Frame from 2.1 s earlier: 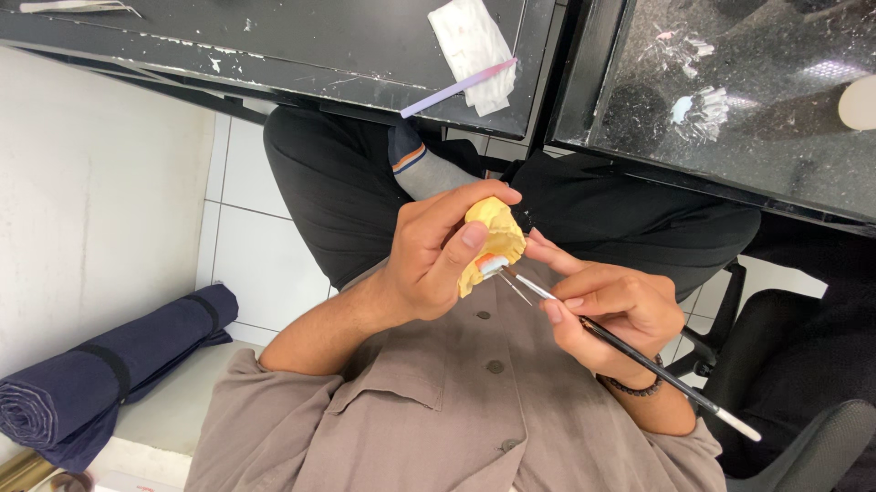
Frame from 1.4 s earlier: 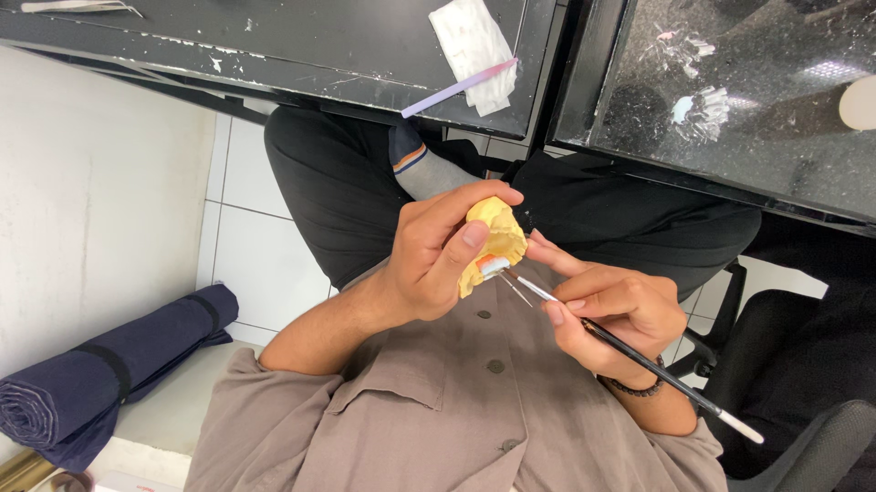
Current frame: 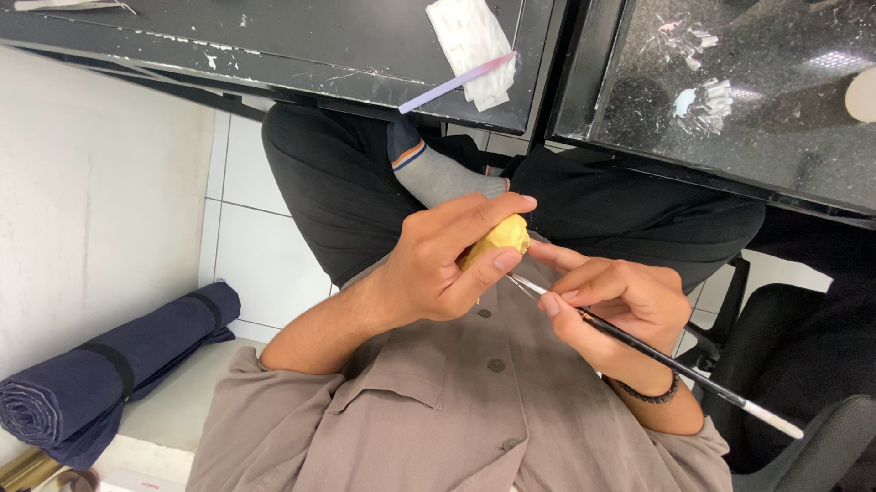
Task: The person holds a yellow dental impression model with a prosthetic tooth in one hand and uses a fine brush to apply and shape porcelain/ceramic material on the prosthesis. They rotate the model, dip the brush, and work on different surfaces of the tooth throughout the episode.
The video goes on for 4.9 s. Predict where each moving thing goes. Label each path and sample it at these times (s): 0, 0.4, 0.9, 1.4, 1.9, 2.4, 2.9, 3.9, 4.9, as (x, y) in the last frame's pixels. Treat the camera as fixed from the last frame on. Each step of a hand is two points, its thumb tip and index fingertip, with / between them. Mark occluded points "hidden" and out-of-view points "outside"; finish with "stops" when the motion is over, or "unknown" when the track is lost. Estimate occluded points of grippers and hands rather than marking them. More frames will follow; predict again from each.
fine black-handled brush: (652, 354) (643, 328) (652, 326) (642, 323) (649, 334) (653, 338) (659, 339) (655, 343) (642, 360)
left hand: (513, 250)/(524, 200) (490, 225)/(505, 184) (487, 219)/(514, 192) (490, 207)/(521, 198) (511, 238)/(523, 197) (513, 247)/(525, 201) (524, 264)/(532, 214) (521, 265)/(530, 211) (505, 261)/(517, 208)
right hand: (553, 291)/(571, 302) (570, 285)/(591, 279) (580, 283)/(600, 291) (564, 282)/(584, 291) (553, 290)/(574, 299) (555, 294)/(575, 300) (559, 296)/(574, 302) (554, 296)/(569, 302) (553, 306)/(569, 314)

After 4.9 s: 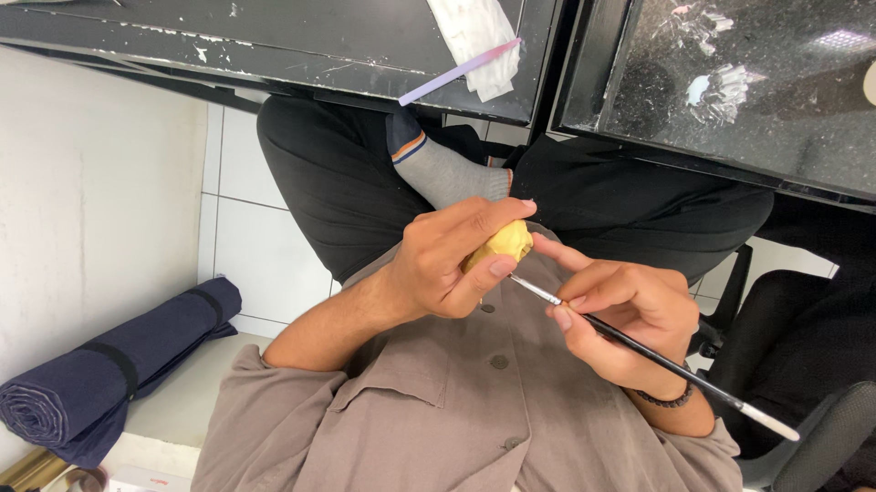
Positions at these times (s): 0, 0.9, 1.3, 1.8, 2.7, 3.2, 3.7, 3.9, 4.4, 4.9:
yellow dental model with prosthesis: (504, 243) (489, 217) (489, 216) (488, 216) (489, 215) (486, 213) (487, 214) stops
fine black-handled brush: (650, 354) (586, 338) (586, 337) (586, 339) (588, 342) (596, 348) (584, 343) (585, 345) (591, 343) (593, 344)
left hand: (511, 255)/(522, 201) (471, 200)/(488, 163) (470, 200)/(489, 164) (469, 200)/(488, 164) (469, 200)/(486, 164) (464, 192)/(490, 162) (465, 195)/(488, 163) (465, 196)/(488, 164) (479, 222)/(483, 171) (478, 222)/(483, 171)
right hand: (559, 300)/(576, 308) (530, 295)/(555, 293) (531, 294)/(554, 294) (530, 296)/(552, 295) (529, 299)/(554, 298) (539, 304)/(567, 303) (528, 299)/(552, 299) (531, 301)/(556, 301) stops

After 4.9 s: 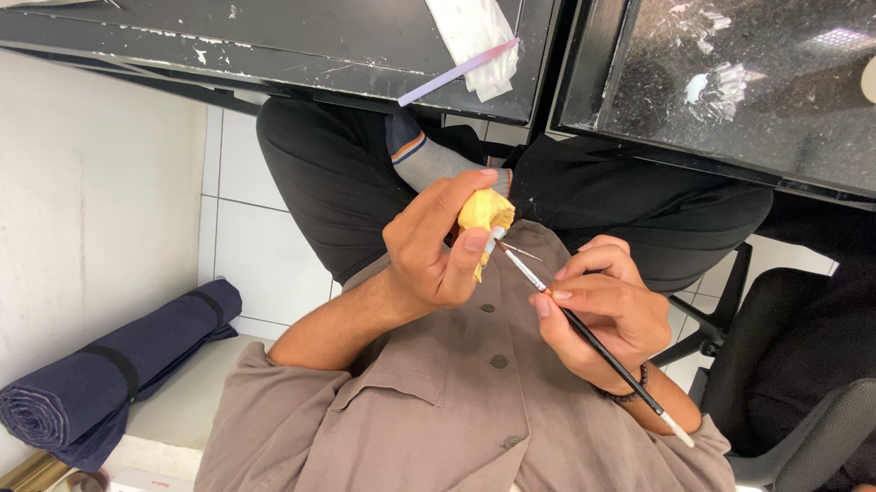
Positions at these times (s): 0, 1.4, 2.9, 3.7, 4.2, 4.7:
fine black-handled brush: (594, 343) (633, 309) (636, 309) (638, 306) (643, 313) (636, 313)
left hand: (478, 221)/(482, 171) (482, 223)/(497, 175) (482, 225)/(496, 176) (484, 226)/(497, 176) (483, 222)/(497, 173) (486, 227)/(501, 180)
right hand: (534, 295)/(560, 296) (570, 285)/(587, 281) (573, 285)/(590, 278) (574, 277)/(590, 272) (581, 283)/(598, 277) (572, 285)/(587, 277)

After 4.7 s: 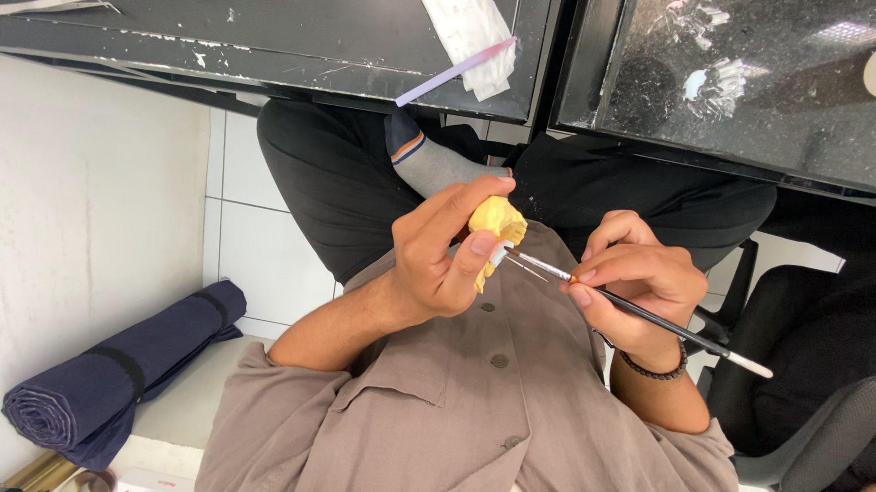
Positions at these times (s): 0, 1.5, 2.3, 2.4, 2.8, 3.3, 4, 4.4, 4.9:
yellow dental model with prosthesis: (497, 230) (500, 234) (489, 202) (490, 202) (496, 212) (490, 205) (478, 187) stops
fine black-handled brush: (637, 312) (648, 320) (632, 324) (626, 322) (613, 325) (655, 285) (567, 303) (542, 292) (544, 294)
left hand: (485, 226)/(500, 179) (512, 246)/(511, 188) (458, 153)/(518, 170) (459, 154)/(519, 166) (475, 161)/(532, 179) (467, 159)/(521, 173) (443, 153)/(490, 153) stops
right hand: (572, 284)/(588, 276) (577, 288)/(593, 281) (584, 288)/(604, 285) (579, 285)/(597, 281) (569, 286)/(587, 282) (619, 269)/(611, 240) (538, 268)/(536, 254) (512, 254)/(522, 249) (514, 256)/(525, 249)

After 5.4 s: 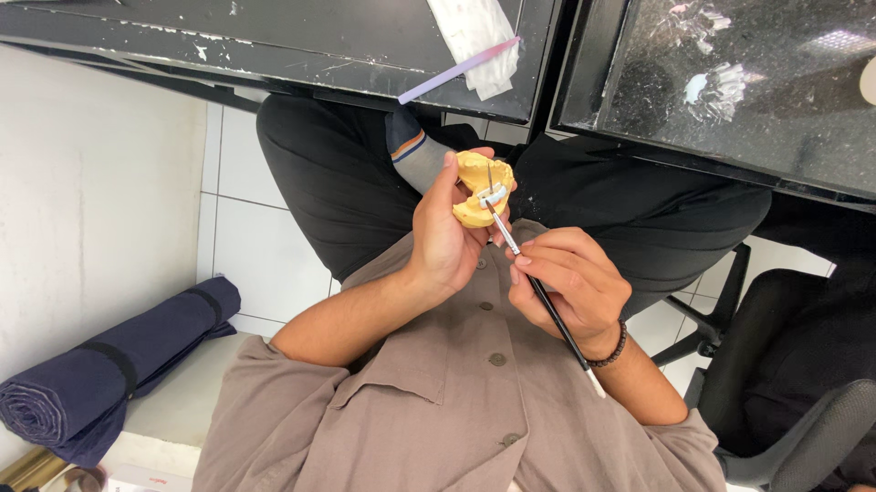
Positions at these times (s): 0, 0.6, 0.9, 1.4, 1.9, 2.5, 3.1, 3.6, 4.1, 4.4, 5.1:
fine black-handled brush: (545, 299) (544, 301) (566, 304) (578, 304) (578, 308) stops
left hand: (444, 156)/(492, 154) (446, 157)/(493, 153) (449, 157)/(499, 157) (465, 161)/(515, 166) (456, 158)/(507, 162) stops
right hand: (514, 258)/(522, 253) (513, 260)/(521, 254) (535, 263)/(549, 257) (542, 262)/(557, 260) stops

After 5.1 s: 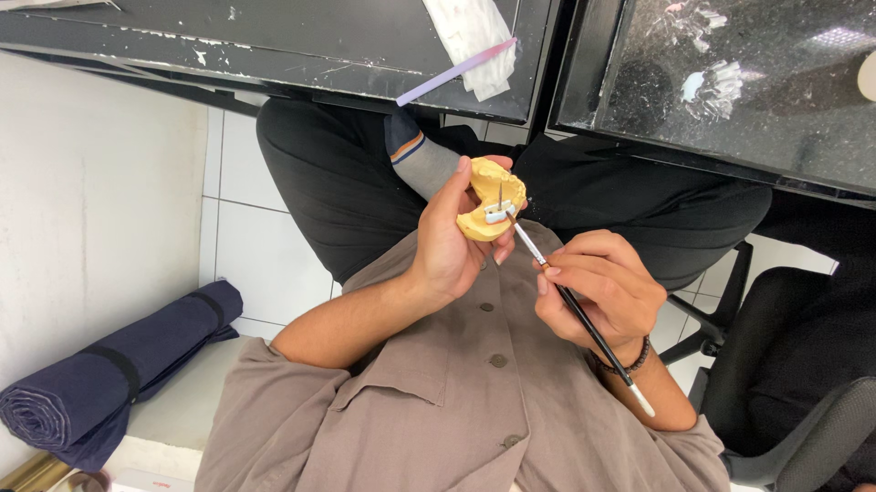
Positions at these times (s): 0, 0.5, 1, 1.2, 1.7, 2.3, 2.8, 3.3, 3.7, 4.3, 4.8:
yellow dental model with prosthesis: (493, 201) (492, 201) (500, 215) (500, 215) (501, 214) (501, 213) (501, 217) (502, 219) (505, 221) (489, 204) (492, 205)
fine black-handled brush: (580, 313) (582, 314) (599, 316) (598, 316) (596, 320) (605, 329) (617, 330) (635, 333) (653, 314) (657, 315) (640, 304)
left hand: (457, 160)/(509, 164) (458, 161)/(508, 165) (486, 170)/(536, 189) (486, 169)/(537, 188) (485, 169)/(537, 187) (482, 167)/(534, 185) (479, 169)/(534, 185) (495, 175)/(547, 199) (470, 175)/(528, 177) (474, 161)/(526, 177) (470, 164)/(521, 177)
right hand: (542, 267)/(555, 266) (544, 267)/(557, 266) (562, 274)/(573, 269) (558, 274)/(570, 268) (559, 274)/(572, 271) (565, 281)/(575, 276) (572, 277)/(583, 273) (601, 293)/(616, 289) (630, 282)/(639, 266) (590, 266)/(605, 260) (560, 250)/(572, 249)

